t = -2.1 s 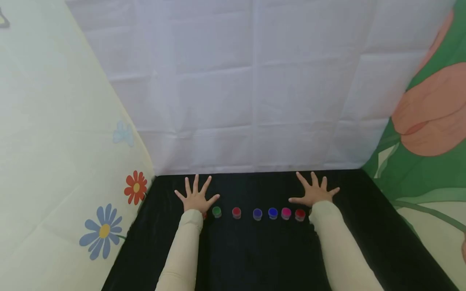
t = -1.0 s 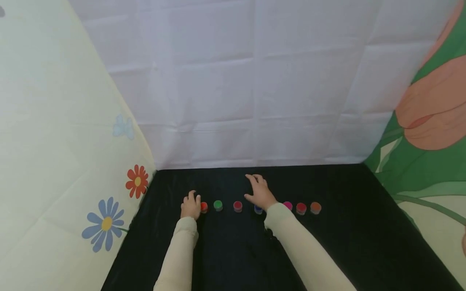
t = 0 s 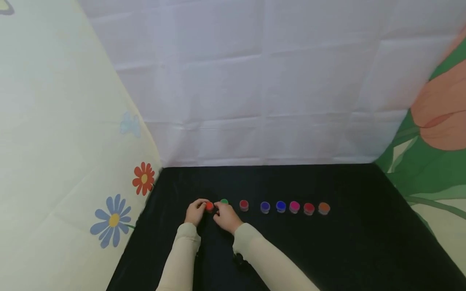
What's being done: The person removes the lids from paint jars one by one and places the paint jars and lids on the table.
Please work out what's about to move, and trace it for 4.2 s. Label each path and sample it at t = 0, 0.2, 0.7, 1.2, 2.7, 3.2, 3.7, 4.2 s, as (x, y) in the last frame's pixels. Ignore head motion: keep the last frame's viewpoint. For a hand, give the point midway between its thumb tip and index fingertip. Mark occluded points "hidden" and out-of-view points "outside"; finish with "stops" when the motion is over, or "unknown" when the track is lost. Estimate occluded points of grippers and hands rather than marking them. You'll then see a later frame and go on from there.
orange-red paint jar: (210, 209) (209, 210) (212, 214) (214, 219) stops
orange-red jar lid: (210, 206) (209, 207) (212, 212) (214, 216) stops
left hand: (216, 203) (217, 204) (219, 208) (222, 213) (223, 220) stops

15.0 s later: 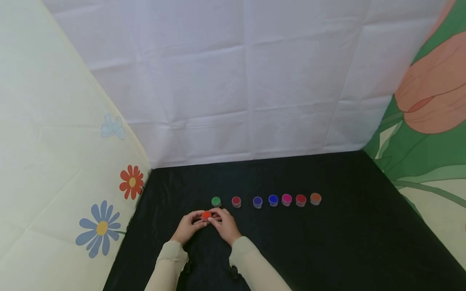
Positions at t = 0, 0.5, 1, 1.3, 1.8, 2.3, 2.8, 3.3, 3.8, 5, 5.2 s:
orange-red paint jar: (206, 217) (206, 217) (206, 217) (206, 217) (206, 217) (206, 217) (206, 217) (206, 217) (207, 217) (203, 205) (203, 205)
orange-red jar lid: (207, 214) (206, 214) (207, 214) (206, 214) (206, 214) (207, 214) (206, 214) (209, 212) (214, 213) (204, 229) (203, 230)
left hand: (216, 218) (216, 219) (216, 219) (216, 219) (216, 218) (216, 218) (216, 218) (216, 218) (218, 218) (213, 207) (213, 206)
right hand: (217, 216) (218, 217) (217, 216) (217, 216) (218, 217) (218, 215) (217, 215) (220, 214) (226, 215) (212, 231) (211, 231)

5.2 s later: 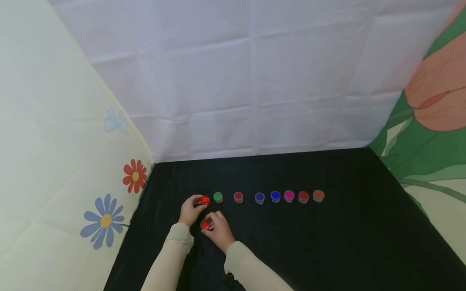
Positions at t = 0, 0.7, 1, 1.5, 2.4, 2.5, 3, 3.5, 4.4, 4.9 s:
green paint jar with lid: (218, 197) (218, 197) (218, 197) (218, 197) (220, 202) (220, 204) stops
left hand: (215, 202) (215, 201) (210, 201) (222, 203) (226, 205) (226, 206) (228, 209) stops
right hand: (213, 227) (213, 227) (219, 223) (236, 207) stops

